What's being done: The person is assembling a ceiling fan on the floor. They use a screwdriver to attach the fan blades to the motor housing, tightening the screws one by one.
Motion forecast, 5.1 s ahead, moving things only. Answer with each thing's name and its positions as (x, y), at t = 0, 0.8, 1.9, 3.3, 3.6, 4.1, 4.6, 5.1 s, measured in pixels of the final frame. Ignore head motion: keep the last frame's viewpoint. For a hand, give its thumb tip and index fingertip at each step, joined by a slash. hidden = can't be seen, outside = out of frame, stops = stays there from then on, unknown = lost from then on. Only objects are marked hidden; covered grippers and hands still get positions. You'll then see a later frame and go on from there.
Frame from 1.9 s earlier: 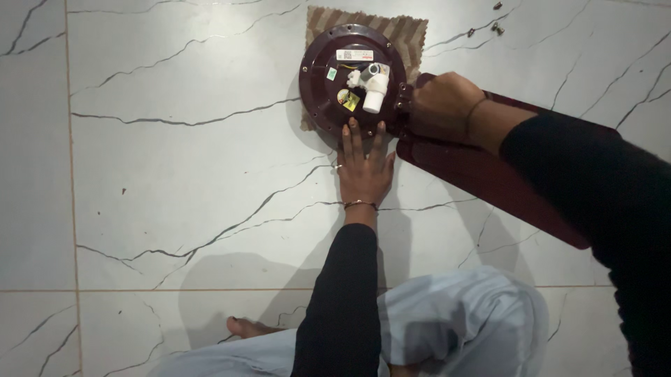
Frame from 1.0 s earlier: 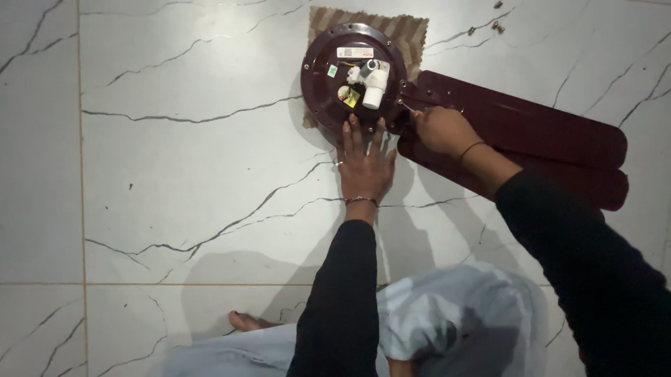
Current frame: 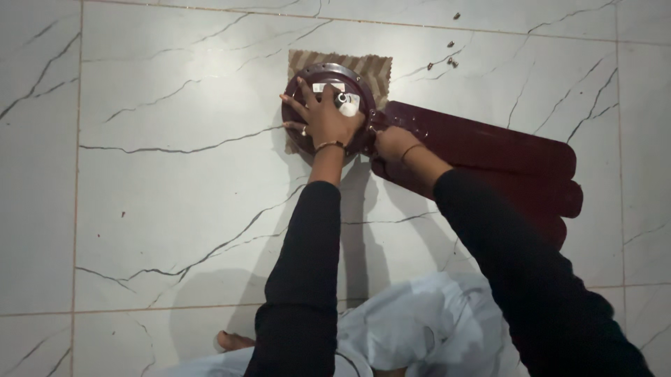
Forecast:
screwdriver with clear handle: (379, 133) (381, 117) (377, 119) (386, 140) (398, 129) (382, 140) (378, 131) (388, 128)
left hand: (363, 116)/(336, 90) (356, 115)/(331, 89) (355, 112)/(330, 87) (357, 101)/(327, 87) (351, 94)/(325, 85) stops
right hand: (376, 146)/(380, 145) (384, 136)/(397, 127) (381, 136)/(375, 115) (382, 156)/(384, 143) (387, 134)/(397, 115) (383, 142)/(382, 136) (382, 138)/(376, 131) (389, 137)/(387, 124)

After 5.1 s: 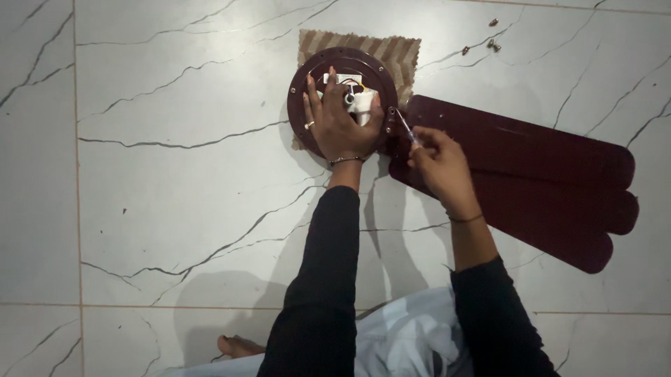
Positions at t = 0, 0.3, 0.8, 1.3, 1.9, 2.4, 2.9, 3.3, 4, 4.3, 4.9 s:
screwdriver with clear handle: (412, 136) (412, 145) (409, 146) (400, 147) (400, 147) (402, 149) (402, 140) (402, 148) (408, 153) (407, 146) (403, 149)
right hand: (412, 147)/(411, 131) (419, 147)/(419, 141) (414, 146)/(416, 142) (401, 149)/(403, 153) (393, 150)/(403, 147) (393, 155)/(408, 154) (402, 144)/(406, 142) (403, 146)/(403, 149) (401, 162)/(397, 141) (409, 150)/(412, 141) (411, 144)/(410, 156)

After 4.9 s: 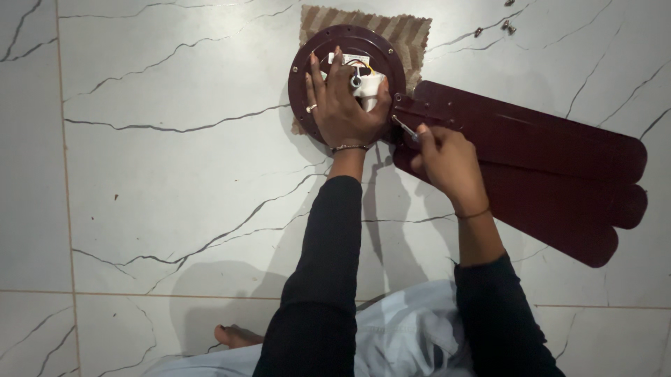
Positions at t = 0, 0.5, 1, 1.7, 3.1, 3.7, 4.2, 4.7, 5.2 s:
right hand: (423, 131)/(420, 143) (412, 138)/(414, 132) (412, 128)/(424, 143) (418, 149)/(416, 133) (408, 136)/(420, 131) (414, 140)/(417, 121) (421, 145)/(423, 131) (414, 130)/(423, 136) (413, 141)/(420, 137)

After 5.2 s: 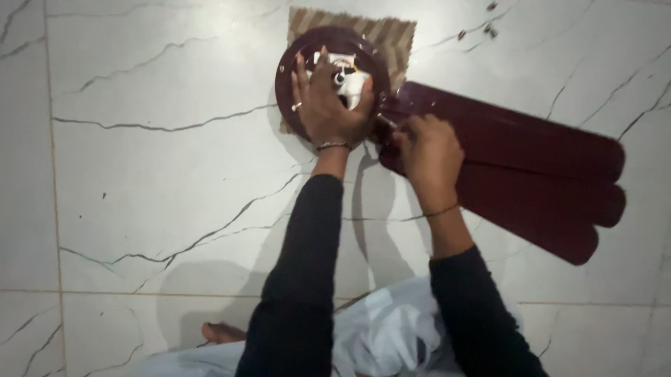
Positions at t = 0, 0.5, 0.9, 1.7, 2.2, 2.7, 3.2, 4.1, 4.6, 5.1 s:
screwdriver with clear handle: (397, 128) (401, 129) (405, 128) (415, 132) (412, 118) (423, 122) (403, 115) (388, 118) (397, 119) (396, 118)
round maroon fan motor housing: (332, 84) (335, 92) (338, 85) (344, 81) (326, 89) (314, 77) stops
left hand: (367, 79)/(335, 58) (378, 157)/(328, 126) (382, 155)/(331, 124) (385, 150)/(345, 118) (367, 152)/(323, 122) (352, 144)/(309, 114) stops
right hand: (398, 136)/(405, 132) (400, 130)/(406, 124) (405, 131)/(412, 125) (418, 132)/(419, 118) (408, 125)/(419, 112) (420, 123)/(434, 111) (400, 120)/(413, 109) (388, 118)/(397, 114) stops

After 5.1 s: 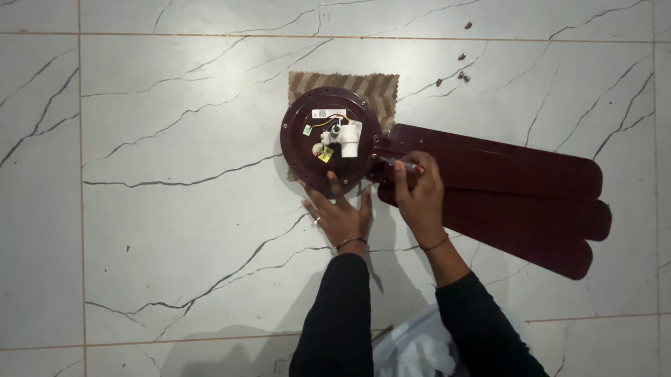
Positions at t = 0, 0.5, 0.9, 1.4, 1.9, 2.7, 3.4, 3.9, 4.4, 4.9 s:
screwdriver with clear handle: (401, 164) (395, 178) (395, 172) (393, 167) (396, 165) (396, 169) (398, 169) (397, 169) (398, 161) (412, 153)
right hand: (398, 164)/(406, 161) (382, 185)/(385, 170) (392, 174)/(402, 177) (406, 174)/(395, 168) (408, 173)/(406, 171) (394, 173)/(402, 167) (395, 173)/(404, 169) (395, 173)/(398, 160) (399, 164)/(401, 153) (414, 155)/(422, 145)

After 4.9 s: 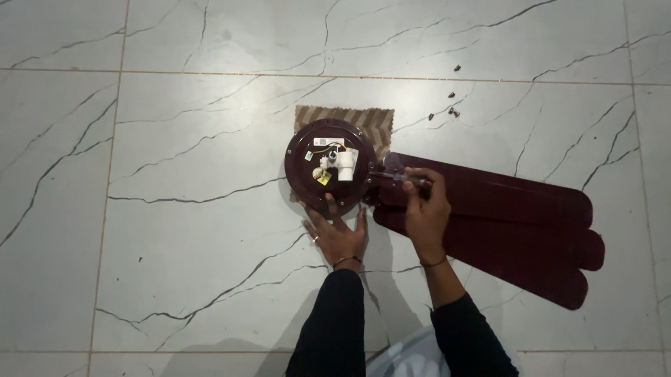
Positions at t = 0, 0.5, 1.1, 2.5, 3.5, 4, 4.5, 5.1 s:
screwdriver with clear handle: (405, 178) (397, 181) (394, 181) (395, 182) (391, 184) (391, 185) (393, 183) (385, 186)
right hand: (406, 180)/(414, 171) (397, 184)/(402, 172) (395, 187)/(398, 174) (405, 183)/(405, 179) (392, 187)/(401, 186) (395, 193)/(399, 189) (403, 175)/(403, 181) (383, 187)/(405, 198)

